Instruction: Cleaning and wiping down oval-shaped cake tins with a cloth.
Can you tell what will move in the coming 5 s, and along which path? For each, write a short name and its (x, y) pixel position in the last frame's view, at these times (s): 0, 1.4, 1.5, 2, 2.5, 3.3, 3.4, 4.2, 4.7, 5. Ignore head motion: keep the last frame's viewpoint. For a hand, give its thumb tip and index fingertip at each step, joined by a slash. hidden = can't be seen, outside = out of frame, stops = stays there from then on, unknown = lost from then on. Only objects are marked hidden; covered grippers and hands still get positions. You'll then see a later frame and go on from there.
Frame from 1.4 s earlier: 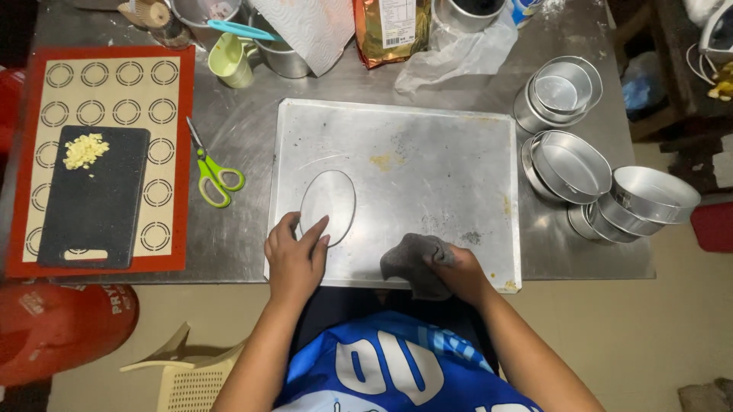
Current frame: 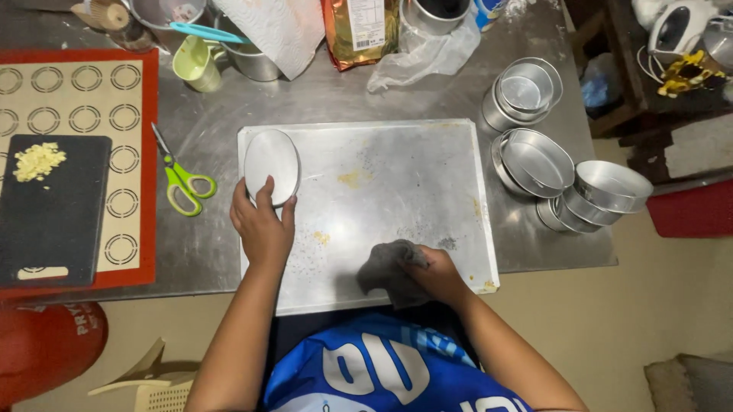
oval aluminium cake tin: (538, 160) (352, 250) (354, 250) (354, 250) (356, 253) (373, 252) (363, 248) (363, 256) stops
dark grey cloth: (392, 270) (385, 286) (382, 282) (398, 215) (366, 235) (360, 244) (348, 244) (345, 260) stops
left hand: (293, 201)/(269, 181) (333, 299)/(314, 241) (336, 295)/(311, 236) (349, 280)/(321, 230) (348, 285)/(329, 234) (361, 283)/(336, 227) (357, 280)/(332, 226) (359, 286)/(335, 231) stops
right hand: (400, 264)/(393, 255) (402, 275)/(377, 262) (402, 273)/(376, 262) (417, 249)/(413, 224) (351, 284)/(347, 271) (354, 266)/(345, 247) (344, 267)/(340, 242) (342, 272)/(347, 254) (346, 274)/(345, 266) (336, 275)/(339, 256)

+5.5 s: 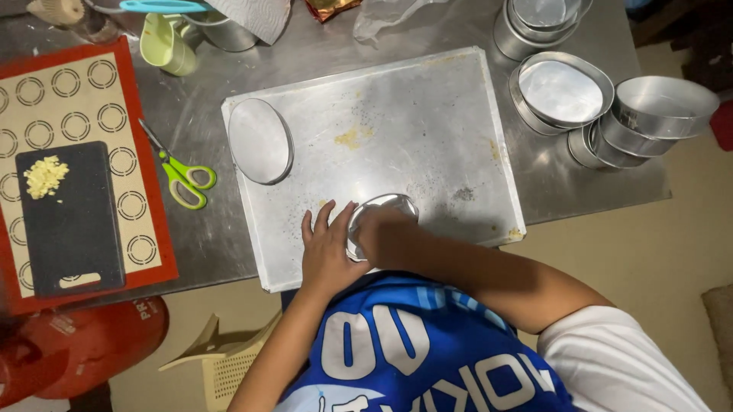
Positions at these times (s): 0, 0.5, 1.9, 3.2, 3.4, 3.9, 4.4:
oval aluminium cake tin: (381, 227) (382, 227) (365, 226) (374, 233) stops
dark grey cloth: (372, 223) (377, 227) (368, 212) (394, 204) (395, 211) (396, 215) (400, 218)
left hand: (369, 256)/(352, 204) (372, 258)/(355, 206) (364, 253)/(356, 240) stops
right hand: (371, 254)/(367, 241) (382, 266)/(376, 250) (369, 277)/(353, 262) (406, 210)/(393, 203) (409, 223)/(399, 220) (403, 224)/(408, 221) (397, 224)/(406, 220)

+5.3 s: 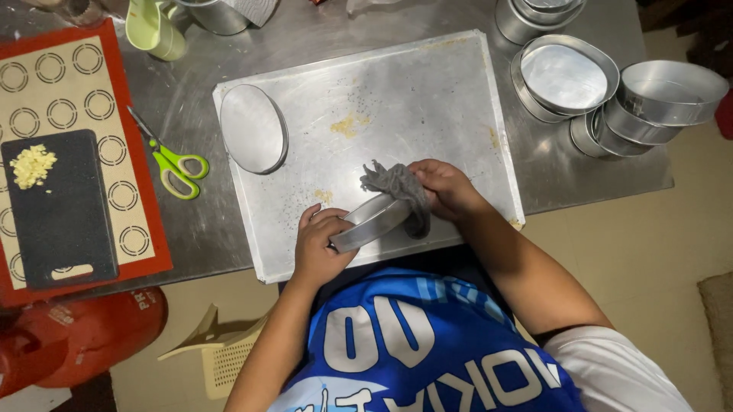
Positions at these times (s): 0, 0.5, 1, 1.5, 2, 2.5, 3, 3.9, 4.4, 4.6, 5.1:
dark grey cloth: (401, 191) (403, 187) (379, 193) (378, 196) (379, 197) (380, 198) (381, 197) (384, 198) (392, 194) (392, 190) (390, 181)
right hand: (420, 172)/(409, 170) (481, 156)/(466, 141) (399, 211)/(384, 207) (394, 211)/(389, 215) (398, 213)/(390, 214) (401, 197)/(388, 197) (404, 211)/(395, 202) (403, 209)/(390, 194) (433, 165)/(420, 166) (442, 159)/(429, 176) (405, 208)/(398, 158)

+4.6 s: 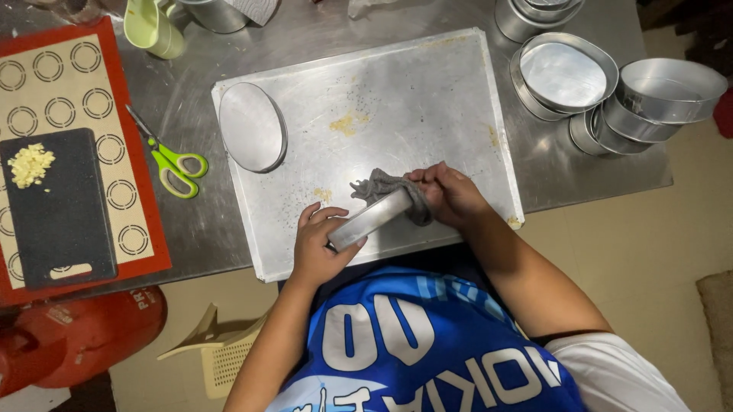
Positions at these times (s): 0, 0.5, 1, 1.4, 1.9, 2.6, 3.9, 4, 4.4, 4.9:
oval aluminium cake tin: (369, 220) (369, 213) (369, 210) (367, 206) (358, 211) (349, 184) (347, 199) (346, 201) (352, 197) (347, 193)
dark grey cloth: (393, 191) (391, 182) (414, 155) (351, 214) (381, 177) (366, 181) (375, 154) (386, 144) (392, 146) (338, 182)
left hand: (360, 242)/(351, 227) (363, 238)/(349, 221) (365, 236)/(349, 220) (357, 242)/(357, 226) (361, 235)/(345, 221) (314, 211)/(323, 200) (339, 214)/(356, 203) (371, 229)/(362, 194) (395, 235)/(355, 191) (383, 235)/(373, 191)
right hand: (443, 161)/(429, 178) (406, 210)/(399, 160) (435, 186)/(422, 162) (342, 277)/(326, 263) (382, 185)/(377, 170) (368, 226)/(347, 202) (390, 159)/(381, 149) (410, 144)/(397, 132) (416, 143)/(397, 132) (345, 221)/(324, 186)

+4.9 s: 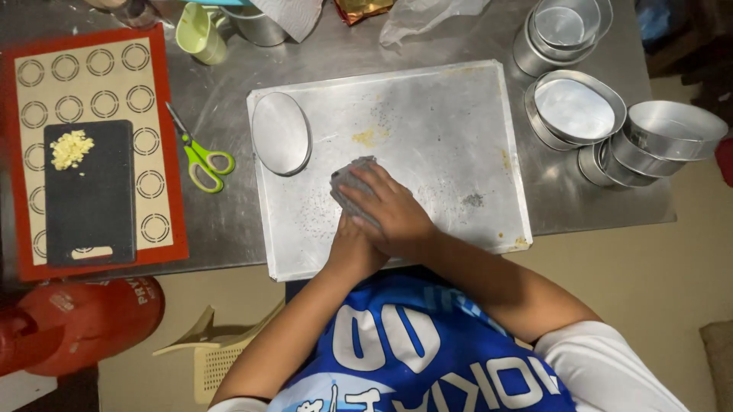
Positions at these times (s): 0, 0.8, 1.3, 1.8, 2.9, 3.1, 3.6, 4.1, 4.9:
oval aluminium cake tin: (361, 200) (353, 201) (331, 190) (345, 188) (355, 191) (351, 191) (354, 181) (385, 200) (387, 206)
dark grey cloth: (355, 187) (380, 169) (376, 168) (361, 191) (372, 213) (381, 206) (401, 186) (440, 158) (401, 195)
left hand: (392, 243)/(386, 200) (388, 238)/(375, 210) (304, 202)/(325, 180) (331, 214)/(349, 209) (310, 194)/(354, 187) (307, 191)/(351, 185) (318, 195)/(348, 188) (379, 246)/(382, 231) (395, 246)/(361, 190)
right hand: (359, 224)/(342, 189) (393, 152)/(373, 148) (390, 162)/(381, 147) (357, 253)/(338, 212) (389, 241)/(370, 234) (395, 239)/(380, 226) (403, 219)/(397, 200) (449, 156)/(437, 156) (392, 227)/(385, 201)

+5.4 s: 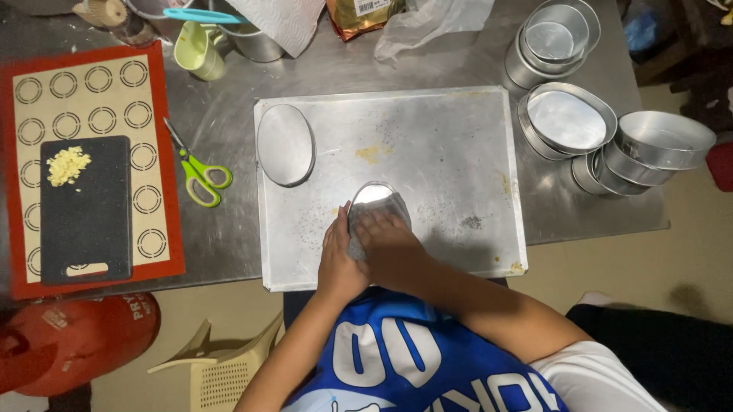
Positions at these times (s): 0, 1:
dark grey cloth: (376, 222) (373, 245)
right hand: (360, 265)/(359, 224) (372, 272)/(380, 258)

